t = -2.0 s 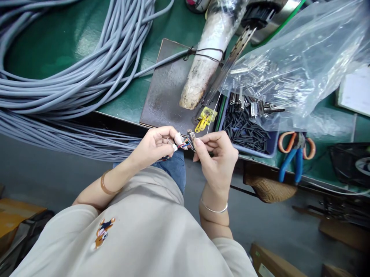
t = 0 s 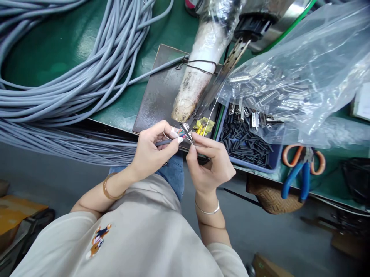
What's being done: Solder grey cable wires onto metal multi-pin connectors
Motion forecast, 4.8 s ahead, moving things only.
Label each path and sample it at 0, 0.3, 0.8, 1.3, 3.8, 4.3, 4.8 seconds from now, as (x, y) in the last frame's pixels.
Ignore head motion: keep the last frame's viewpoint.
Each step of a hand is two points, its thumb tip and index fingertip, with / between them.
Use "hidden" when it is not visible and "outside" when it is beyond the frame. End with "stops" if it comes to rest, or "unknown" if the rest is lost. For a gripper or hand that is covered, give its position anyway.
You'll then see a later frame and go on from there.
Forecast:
grey cable with coloured wire ends: (164, 142) (164, 141) (164, 140) (166, 155) (169, 160) (168, 160) (168, 163)
metal multi-pin connector: (187, 133) (187, 131) (187, 132) (186, 150) (189, 157) (187, 155) (185, 152)
thin silver solder wire: (210, 116) (211, 114) (210, 115) (227, 140) hidden (220, 134) (214, 136)
left hand: (185, 139)/(173, 142) (182, 140)/(175, 142) (180, 139)/(175, 141) (178, 135)/(176, 155) (190, 166)/(184, 163) (190, 169)/(182, 165) (185, 173)/(181, 162)
right hand: (189, 147)/(191, 151) (190, 143)/(191, 147) (187, 143)/(188, 149) (217, 168)/(210, 164) unknown

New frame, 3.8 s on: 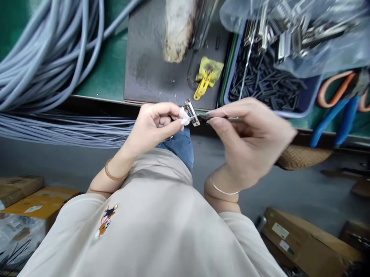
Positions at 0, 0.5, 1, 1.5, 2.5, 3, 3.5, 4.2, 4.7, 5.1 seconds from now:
grey cable with coloured wire ends: (169, 122) (167, 121) (168, 125) (162, 123) (160, 105) (161, 95) (159, 93) (158, 90) (162, 98) (162, 107)
metal multi-pin connector: (192, 112) (189, 110) (187, 108) (186, 103) (178, 88) (184, 77) (185, 72) (184, 70) (182, 79) (187, 89)
thin silver solder wire: hidden (231, 67) (222, 74) (221, 72) (219, 51) (223, 38) (218, 34) (211, 33) (219, 44) (237, 61)
left hand: (194, 122)/(187, 122) (194, 125)/(185, 124) (188, 132)/(182, 120) (194, 133)/(181, 127) (186, 102)/(167, 103) (184, 90)/(170, 92) (186, 86)/(171, 89) (187, 84)/(167, 86) (183, 97)/(170, 95) (182, 107)/(179, 108)

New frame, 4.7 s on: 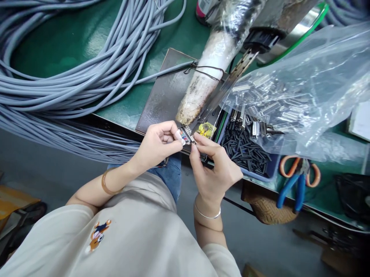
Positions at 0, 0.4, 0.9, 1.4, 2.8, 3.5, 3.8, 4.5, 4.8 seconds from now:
grey cable with coloured wire ends: hidden hidden hidden hidden hidden (128, 101) (120, 125) (108, 133) (113, 132)
thin silver solder wire: (216, 123) (226, 139) (214, 121) (214, 117) (244, 166) (234, 158) (231, 151) (236, 146) (224, 127)
left hand: (186, 146)/(176, 142) (183, 152)/(181, 152) (188, 143)/(177, 139) (193, 138)/(178, 136) (147, 100)/(134, 76) (117, 110)/(126, 104) (115, 132)/(117, 129) (192, 171)/(190, 165) (187, 163)/(184, 155)
right hand: (192, 146)/(193, 149) (225, 157)/(230, 157) (193, 148)/(194, 149) (192, 142)/(193, 144) (237, 233)/(223, 202) (220, 204)/(216, 187) (221, 193)/(208, 173) (254, 181)/(236, 166) (197, 155)/(194, 152)

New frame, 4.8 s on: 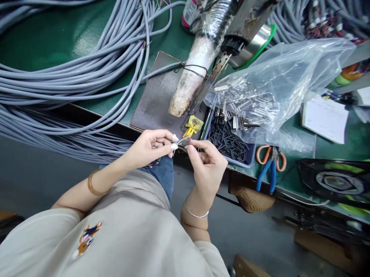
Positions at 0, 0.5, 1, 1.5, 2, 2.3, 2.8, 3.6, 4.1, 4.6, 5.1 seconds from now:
thin silver solder wire: (210, 119) (202, 118) (203, 118) (200, 116) (202, 117) (199, 121) (197, 120) (200, 119) stops
left hand: (181, 152)/(177, 146) (172, 150)/(173, 145) (179, 140)/(173, 150) (178, 141)/(171, 150) (179, 144)/(172, 152) (178, 139)/(170, 149) (175, 140)/(167, 152) (182, 144)/(170, 148) (184, 151)/(170, 147) (177, 141)/(167, 148) (183, 150)/(169, 145)
right hand: (188, 145)/(186, 144) (183, 143)/(182, 145) (186, 141)/(183, 141) (180, 141)/(178, 143) (181, 141)/(180, 145) (177, 146)/(176, 154) (182, 145)/(178, 142) (178, 142)/(177, 144) stops

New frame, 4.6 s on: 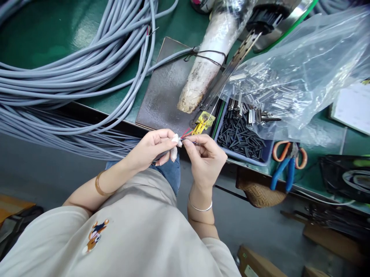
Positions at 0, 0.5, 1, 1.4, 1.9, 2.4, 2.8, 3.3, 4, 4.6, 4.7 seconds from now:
thin silver solder wire: (212, 115) (212, 114) (211, 115) (212, 116) (216, 117) (225, 132) (255, 141) hidden hidden hidden hidden
left hand: (187, 141)/(175, 147) (194, 151)/(177, 144) (192, 144)/(178, 149) (192, 147)/(179, 143) (189, 144)/(178, 145) (184, 142)/(172, 143) (191, 168)/(188, 173) (143, 130)/(138, 137) (141, 137)/(135, 140) (200, 163)/(183, 161) (191, 151)/(178, 150)
right hand: (185, 140)/(183, 141) (188, 141)/(185, 142) (187, 142)/(184, 144) (184, 143)/(183, 146) (192, 145)/(191, 138) (250, 165)/(246, 156) (240, 162)/(244, 160) (258, 121)/(266, 117) (249, 124)/(251, 124) (267, 152)/(271, 142) (262, 144)/(264, 146)

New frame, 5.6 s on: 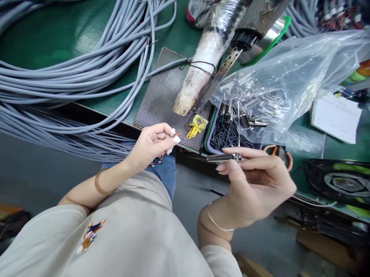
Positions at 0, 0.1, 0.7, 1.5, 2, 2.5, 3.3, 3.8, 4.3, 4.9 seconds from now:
grey cable with coloured wire ends: (110, 126) (111, 126) (115, 124) (116, 122) (118, 121) stops
metal multi-pin connector: (224, 158) (217, 152) (193, 141) (187, 132) (190, 129) (191, 128) (190, 128) (188, 131) (188, 130) (190, 126)
thin silver solder wire: (239, 125) (234, 122) (214, 118) (205, 115) (209, 115) (207, 113) (205, 112) (205, 115) (208, 115) (206, 112)
left hand: (186, 142)/(172, 140) (186, 142)/(172, 140) (191, 149)/(176, 142) (186, 135)/(173, 135) (188, 131)/(175, 132) (190, 131)/(176, 131) (183, 133)/(176, 132) (184, 133)/(175, 133) (182, 136)/(176, 135) (183, 131)/(179, 132)
right hand: (224, 156)/(233, 170) (221, 154)/(228, 166) (196, 153)/(197, 153) (190, 144)/(191, 145) (189, 141)/(192, 144) (189, 139)/(191, 142) (187, 139)/(191, 141) (186, 142)/(189, 145) (187, 140)/(190, 144) (186, 136)/(189, 139)

